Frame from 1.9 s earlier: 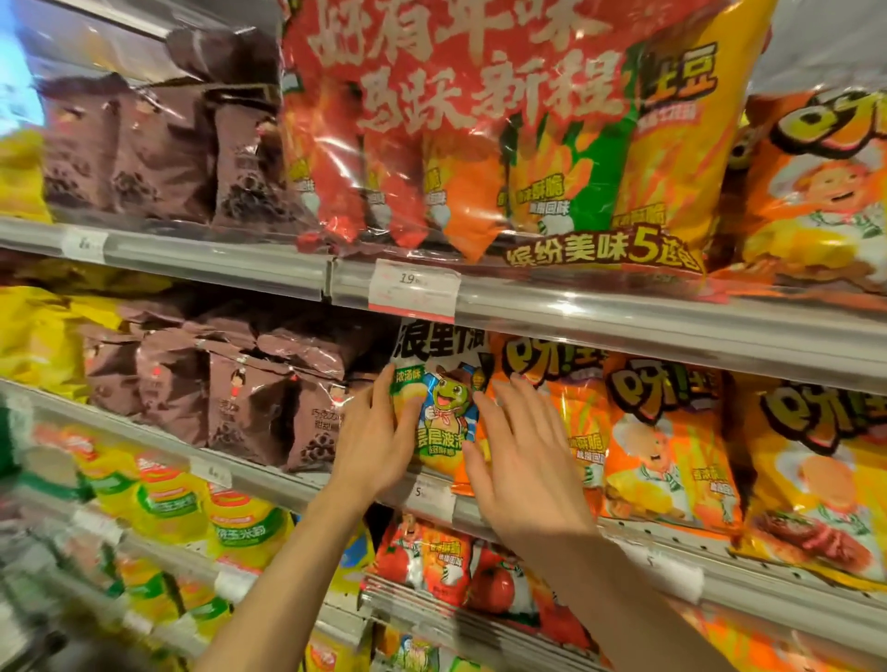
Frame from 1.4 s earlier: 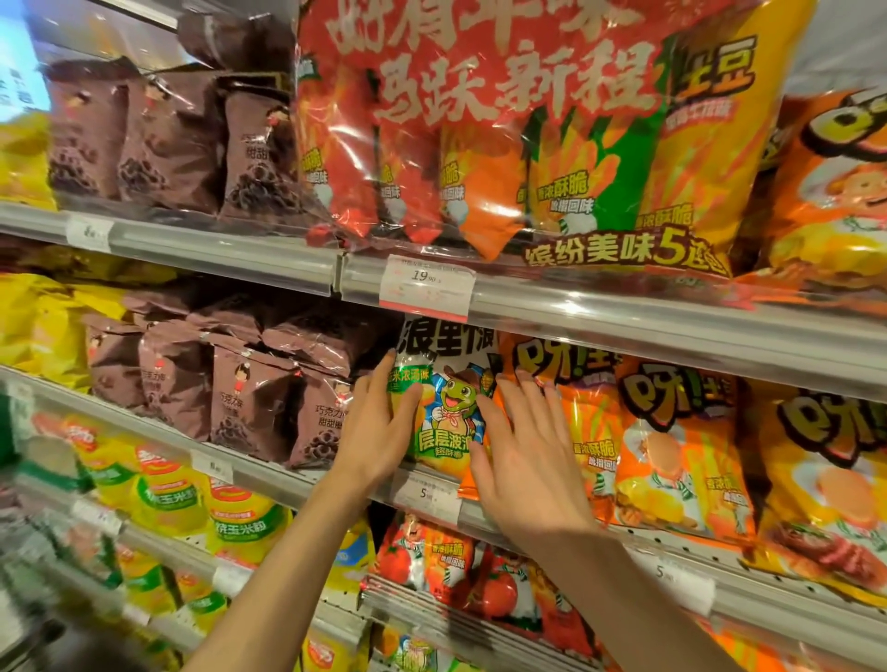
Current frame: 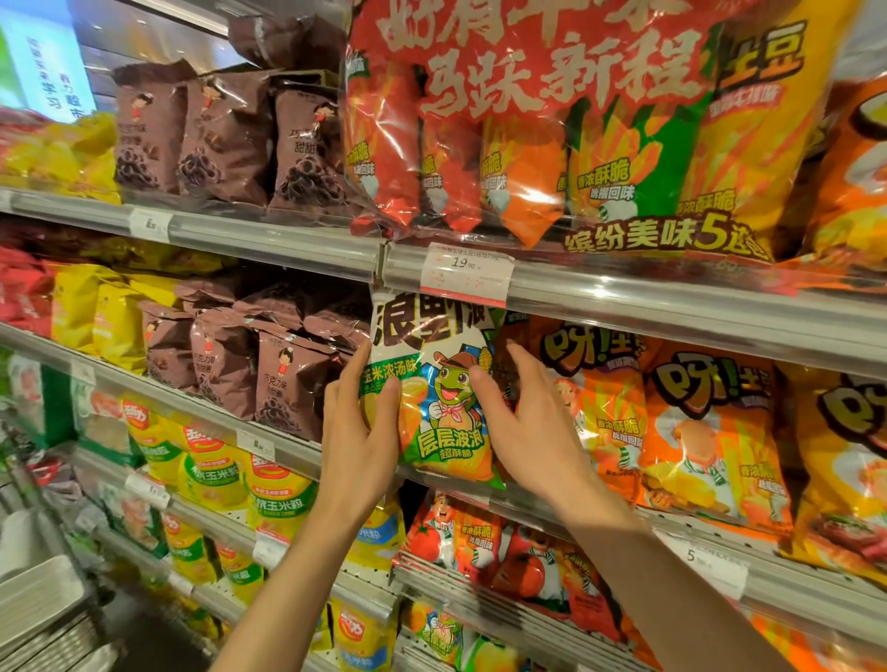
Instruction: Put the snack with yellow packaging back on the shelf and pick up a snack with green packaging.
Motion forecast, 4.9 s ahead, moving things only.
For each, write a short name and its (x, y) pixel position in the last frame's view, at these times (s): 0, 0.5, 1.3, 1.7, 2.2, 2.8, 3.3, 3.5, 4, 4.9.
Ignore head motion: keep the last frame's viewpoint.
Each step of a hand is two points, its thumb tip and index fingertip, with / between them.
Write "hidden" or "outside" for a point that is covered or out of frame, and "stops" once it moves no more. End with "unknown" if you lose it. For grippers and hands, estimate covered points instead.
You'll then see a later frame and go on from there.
green and white corn chip bag with turtle mascot: (435, 387) (462, 412) (715, 534) outside hidden hidden hidden hidden hidden hidden
left hand: (391, 380)/(368, 338) (407, 398)/(383, 364) (635, 497)/(607, 442) outside unknown
right hand: (473, 370)/(506, 336) (494, 384)/(522, 357) (818, 526)/(801, 467) outside unknown

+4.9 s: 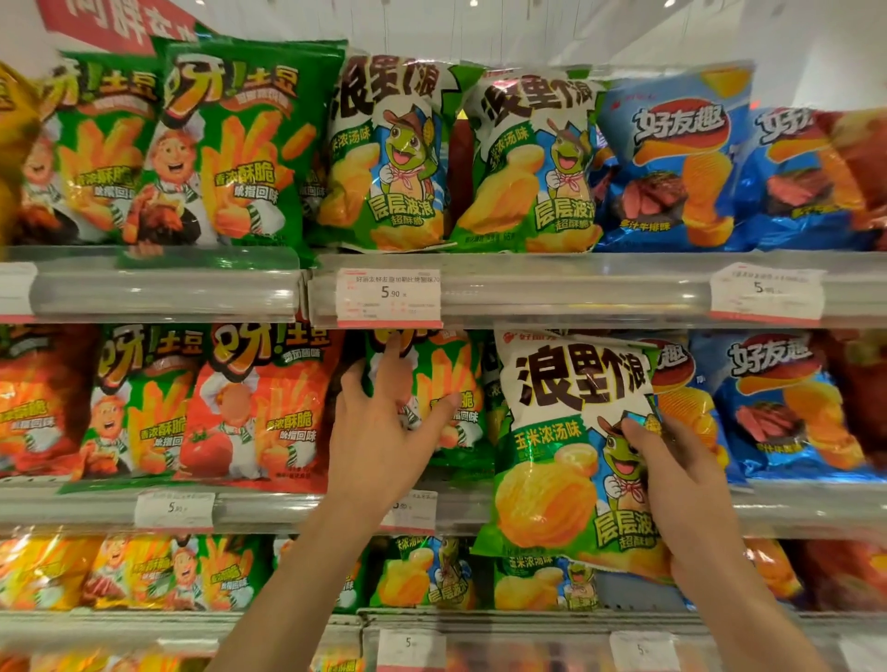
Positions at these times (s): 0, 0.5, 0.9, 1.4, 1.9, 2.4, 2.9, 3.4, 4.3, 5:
green and white corn chip bag with turtle mascot: (578, 449) (592, 458) (567, 464) (574, 487) (611, 498) (579, 471) (452, 430) (410, 399) (401, 403) (394, 387)
green potato sticks bag: (427, 395) (429, 406) (399, 429) (379, 450) (376, 460) (354, 482) (245, 457) (220, 449) (221, 445) (295, 475)
left hand: (455, 396)/(396, 334) (462, 424)/(400, 342) (437, 453)/(378, 360) (410, 485)/(356, 374) (397, 505)/(351, 389) (364, 550)/(324, 420) (261, 516)/(188, 409) (247, 495)/(166, 396) (250, 492)/(171, 401) (307, 552)/(234, 431)
right hand: (630, 416)/(640, 398) (644, 429)/(651, 409) (617, 433)/(628, 412) (623, 454)/(635, 431) (661, 463)/(664, 447) (636, 438)/(646, 417) (504, 390)/(517, 372) (452, 355)/(491, 329) (370, 426)/(395, 372) (335, 435)/(345, 433)

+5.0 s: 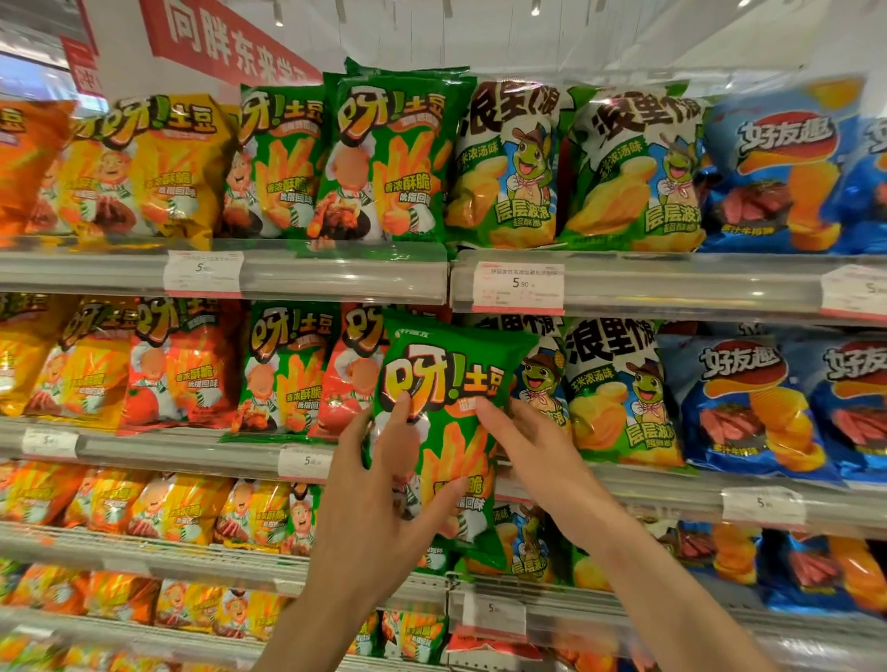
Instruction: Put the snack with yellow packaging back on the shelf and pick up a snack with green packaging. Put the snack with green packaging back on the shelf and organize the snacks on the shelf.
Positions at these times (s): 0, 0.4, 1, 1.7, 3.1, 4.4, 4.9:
green potato sticks bag: (443, 430) (483, 447) (333, 503) outside outside outside outside
left hand: (465, 487)/(402, 388) (437, 435)/(401, 382) (243, 513)/(245, 461) outside outside outside outside
right hand: (477, 399)/(474, 401) (520, 415)/(524, 408) (342, 478)/(352, 454) outside outside outside outside

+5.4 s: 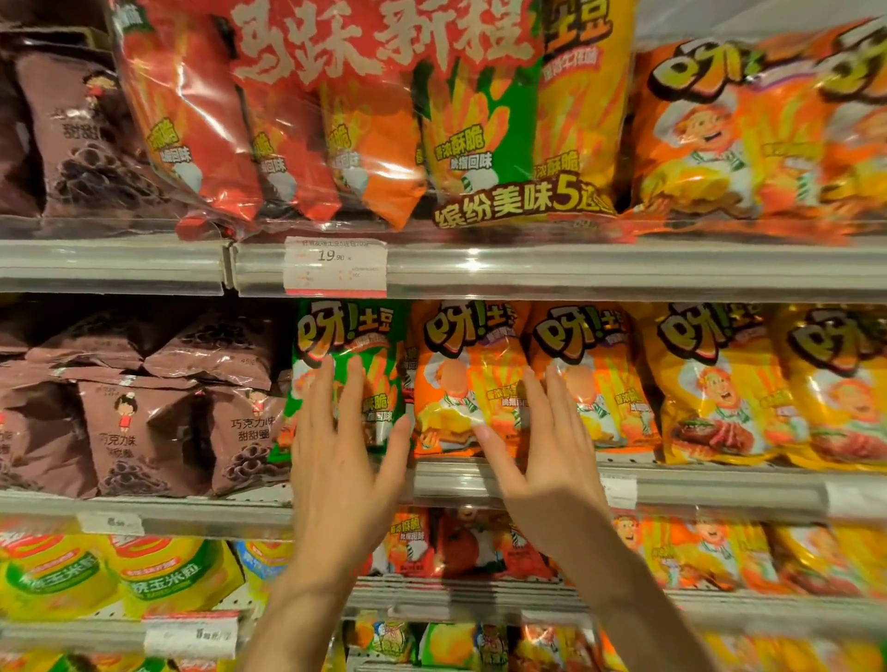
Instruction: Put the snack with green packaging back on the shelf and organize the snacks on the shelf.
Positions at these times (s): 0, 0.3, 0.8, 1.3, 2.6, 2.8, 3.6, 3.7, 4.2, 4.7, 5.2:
green potato sticks bag: (346, 380) (346, 380) (346, 380) (346, 380) (346, 380) (346, 380) (346, 380) (346, 380) (346, 380) (346, 380) (364, 362)
red tomato potato sticks bag: outside outside outside outside outside outside (840, 456) (799, 459) (545, 457) (331, 443) (226, 439)
left hand: (407, 420)/(356, 356) (467, 455)/(412, 385) (683, 487)/(620, 404) outside outside outside outside/(824, 404) (855, 484)/(774, 404) (540, 499)/(478, 409) (298, 486)/(252, 427) (179, 480)/(129, 423)
right hand: (483, 427)/(530, 360) (544, 444)/(583, 387) (754, 444)/(788, 391) outside outside outside outside outside (595, 484)/(608, 494) (411, 413)/(437, 369) (335, 367)/(388, 358)

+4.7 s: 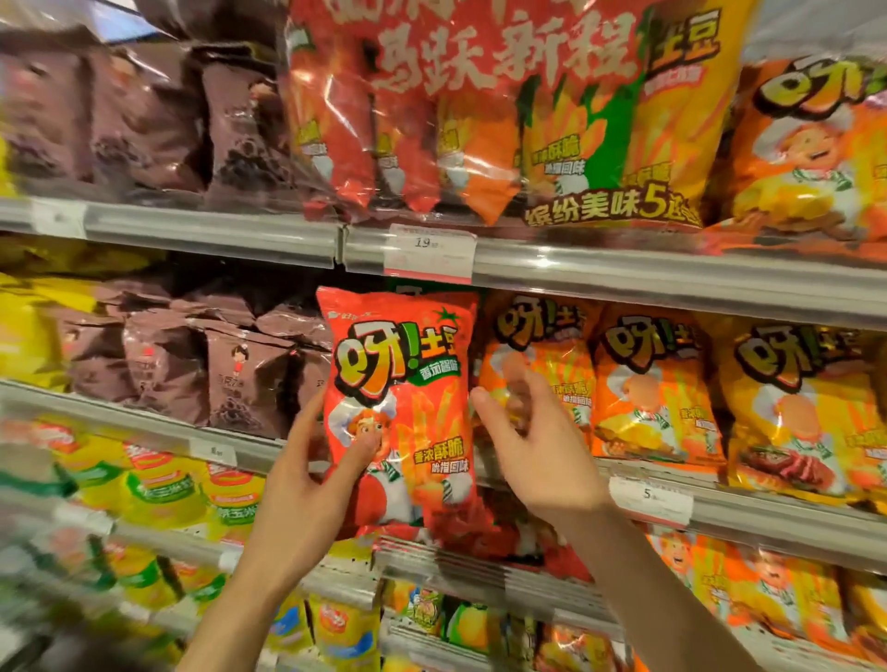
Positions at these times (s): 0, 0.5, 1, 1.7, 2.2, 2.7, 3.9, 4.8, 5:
green potato sticks bag: (423, 287) (427, 345) (408, 350) (446, 374) (550, 405) (596, 418) (578, 410) (622, 429) (693, 463)
red tomato potato sticks bag: (402, 409) (314, 391) (287, 394) (294, 389) (377, 375) (417, 355) (413, 356) (426, 361) (426, 361)
left hand: (377, 435)/(343, 381) (284, 414)/(251, 363) (254, 413)/(223, 362) (265, 406)/(233, 357) (353, 379)/(329, 339) (389, 332)/(362, 312) (461, 399)/(443, 342) (594, 437)/(559, 360) (683, 479)/(638, 389)
right hand: (479, 388)/(504, 355) (411, 344)/(456, 343) (406, 338)/(451, 324) (459, 347)/(503, 307) (577, 391)/(631, 348) (616, 412)/(672, 371) (593, 413)/(643, 368) (643, 440)/(679, 396) (713, 469)/(739, 419)

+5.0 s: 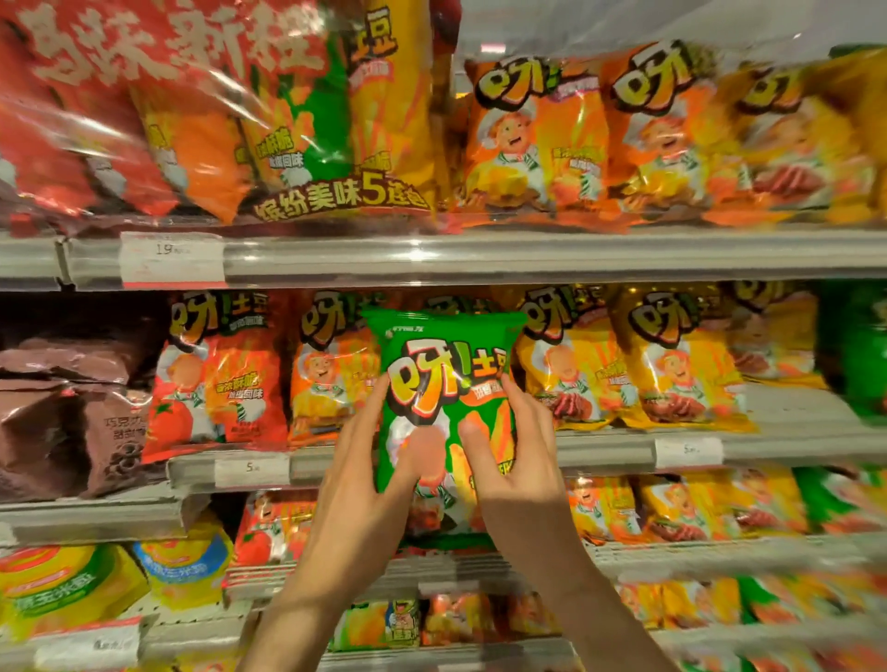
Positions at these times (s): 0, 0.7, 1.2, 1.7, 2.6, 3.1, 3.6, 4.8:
green potato sticks bag: (443, 423) (869, 501) outside (843, 354) (807, 356) stops
left hand: (428, 439)/(390, 365) outside/(845, 425) outside (852, 331)/(815, 292) (820, 344)/(777, 323) outside/(885, 311) outside outside
right hand: (470, 424)/(497, 374) outside outside (886, 331)/(883, 302) (868, 364)/(852, 319) outside outside outside

